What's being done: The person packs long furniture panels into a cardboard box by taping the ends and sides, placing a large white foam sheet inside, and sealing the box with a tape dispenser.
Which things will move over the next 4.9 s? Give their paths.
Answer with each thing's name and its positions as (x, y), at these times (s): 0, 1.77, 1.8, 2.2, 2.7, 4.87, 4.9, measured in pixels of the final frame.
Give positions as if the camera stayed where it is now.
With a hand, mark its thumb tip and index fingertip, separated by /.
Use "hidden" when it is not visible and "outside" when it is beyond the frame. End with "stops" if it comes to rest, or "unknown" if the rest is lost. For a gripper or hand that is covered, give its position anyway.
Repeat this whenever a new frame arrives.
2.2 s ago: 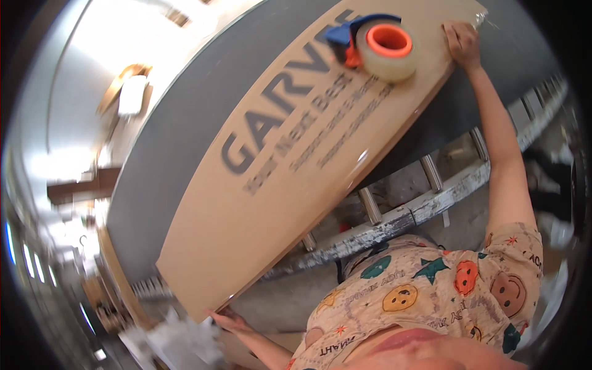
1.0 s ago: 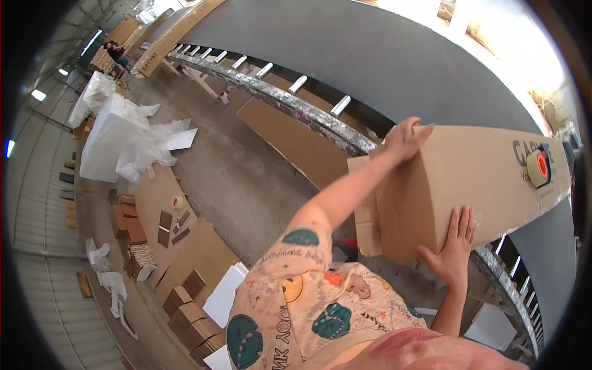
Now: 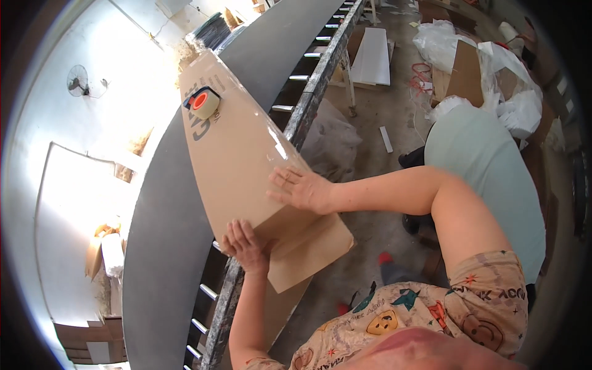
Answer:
long taped GARVEE cardboard box: (242, 153) (258, 192) (253, 203) (242, 216) (240, 215) (216, 245) (212, 246)
left hand: (277, 237)/(243, 222) (275, 251)/(241, 237) (274, 252)/(240, 239) (269, 261)/(237, 245) (258, 266)/(234, 244) (238, 287)/(210, 268) (237, 284)/(211, 266)
right hand: (293, 201)/(269, 191) (337, 227)/(323, 224) (334, 225)/(319, 221) (314, 210)/(295, 199) (315, 220)/(298, 213) (255, 309)/(260, 307) (249, 303)/(254, 300)

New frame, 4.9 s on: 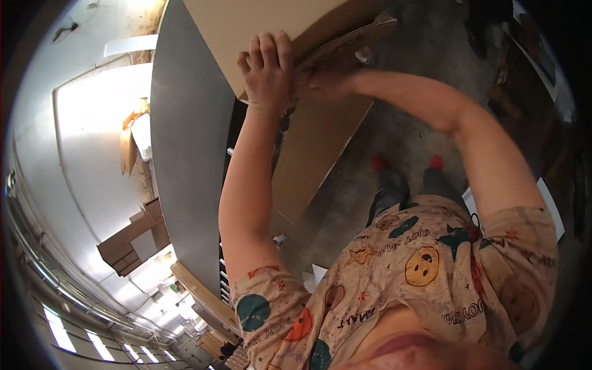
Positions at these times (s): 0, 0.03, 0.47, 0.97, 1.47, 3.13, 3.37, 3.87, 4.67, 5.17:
long taped GARVEE cardboard box: (273, 18) (266, 23) (277, 18) (234, 9) (220, 20) (213, 23) (225, 30) (184, 82) (177, 82) (181, 89)
blue and orange tape dispenser: hidden hidden hidden outside outside (349, 79) (334, 88) (267, 128) (235, 176) (252, 146)
left hand: (307, 70)/(268, 35) (304, 67)/(268, 33) (284, 80)/(266, 38) (282, 81)/(276, 50) (271, 108)/(267, 81) (228, 107)/(205, 79) (235, 95)/(217, 67) (245, 84)/(233, 65) (245, 95)/(228, 69) (243, 106)/(224, 81)
right hand: (322, 115)/(329, 113) (315, 106)/(320, 104) (307, 89)/(316, 86) outside outside (351, 63)/(341, 51) (349, 86)/(347, 66) (287, 124)/(298, 107) (240, 165)/(240, 157) (275, 138)/(288, 119)

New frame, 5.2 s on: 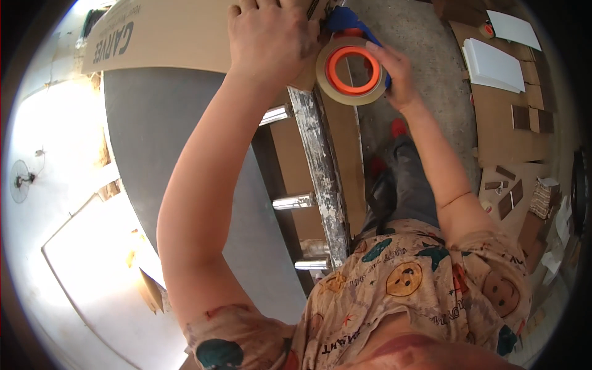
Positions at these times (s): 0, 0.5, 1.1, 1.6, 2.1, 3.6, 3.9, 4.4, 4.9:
long taped GARVEE cardboard box: (185, 37) (171, 73) (171, 81) (193, 50) (209, 49) (207, 89) (210, 81) (220, 51) (224, 62)
blue and orange tape dispenser: (353, 65) (357, 71) (270, 167) (298, 195) (465, 132) (415, 105) (470, 96) outside (453, 81)
left hand: (304, 23)/outside (310, 37)/outside (318, 44)/outside (313, 74)/(284, 24) (315, 124)/(326, 98) (352, 105)/(321, 39) (376, 81)/(320, 28) (379, 56)/(326, 11) (392, 58)/(350, 5)
right hand: (368, 53)/(362, 33) (388, 55)/(373, 48) (255, 149)/(258, 127) (290, 186)/(277, 166) (477, 116)/(459, 112) (385, 110)/(388, 75) (465, 81)/(453, 77) outside (460, 60)/(425, 51)

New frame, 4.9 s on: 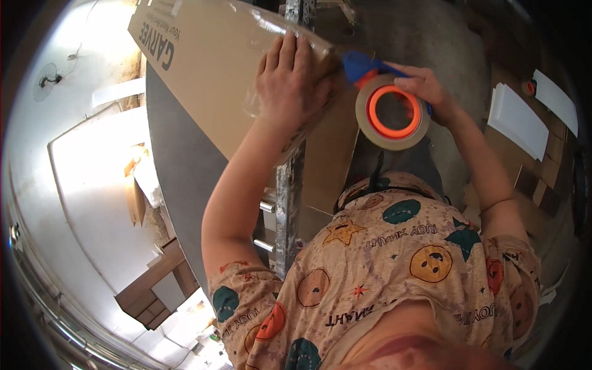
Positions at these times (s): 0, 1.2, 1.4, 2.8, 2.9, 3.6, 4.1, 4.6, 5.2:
long taped GARVEE cardboard box: (217, 69) (251, 15) (242, 15) (201, 57) (225, 31) (247, 19) (223, 25) (207, 49) (153, 91)
blue and orange tape dispenser: (388, 104) (332, 185) (378, 183) (398, 84) (414, 89) (285, 165) (428, 228) (504, 185) (514, 53)
left hand: (333, 76)/(305, 37) (330, 128)/(349, 95) (274, 126)/(291, 101) (203, 124)/(211, 100) (215, 109)/(200, 85) (261, 147)/(255, 138) (319, 186)/(322, 168) (378, 27)/(361, 18) outside
right hand: (397, 88)/(378, 74) (331, 175)/(330, 154) (390, 171)/(380, 160) (418, 59)/(400, 57) (445, 53)/(422, 45) (290, 153)/(287, 132) (445, 222)/(431, 210) (522, 181)/(511, 172) (527, 59)/(511, 47)

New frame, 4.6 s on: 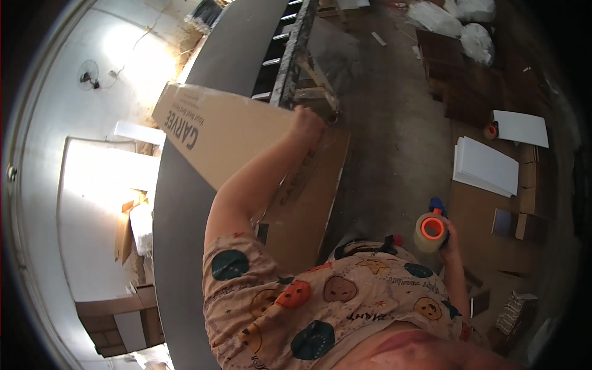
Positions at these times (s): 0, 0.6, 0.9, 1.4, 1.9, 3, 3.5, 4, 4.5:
long taped GARVEE cardboard box: (227, 129) (181, 146) (181, 146) (181, 146) (181, 146) hidden hidden hidden hidden
blue and orange tape dispenser: (431, 228) (440, 123) (434, 68) (396, 4) outside outside outside outside outside
left hand: (320, 131)/(312, 125) (313, 68)/(307, 69) (397, 48)/(397, 46) (320, 60)/(312, 64) outside outside/(346, 5) outside outside outside
right hand: (448, 220)/(438, 217) (450, 122)/(440, 119) (445, 66)/(434, 66) (402, 4)/(392, 6) outside outside/(373, 0) outside outside outside

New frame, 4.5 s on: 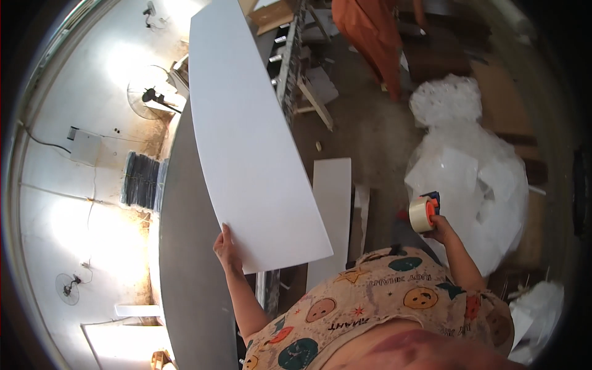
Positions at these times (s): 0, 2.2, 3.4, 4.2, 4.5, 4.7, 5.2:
blue and orange tape dispenser: (424, 213) outside outside outside stops
long white foam sheet: (248, 143) (272, 5) outside outside outside outside outside
unfolded GARVEE cardboard box: (264, 14) (264, 14) (264, 14) (256, 17) (244, 44) (243, 30) (257, 6)
left hand: (223, 224)/(234, 230) (240, 33)/(240, 37) outside outside outside outside outside
right hand: (428, 217)/(421, 215) outside/(341, 0) outside outside outside outside outside

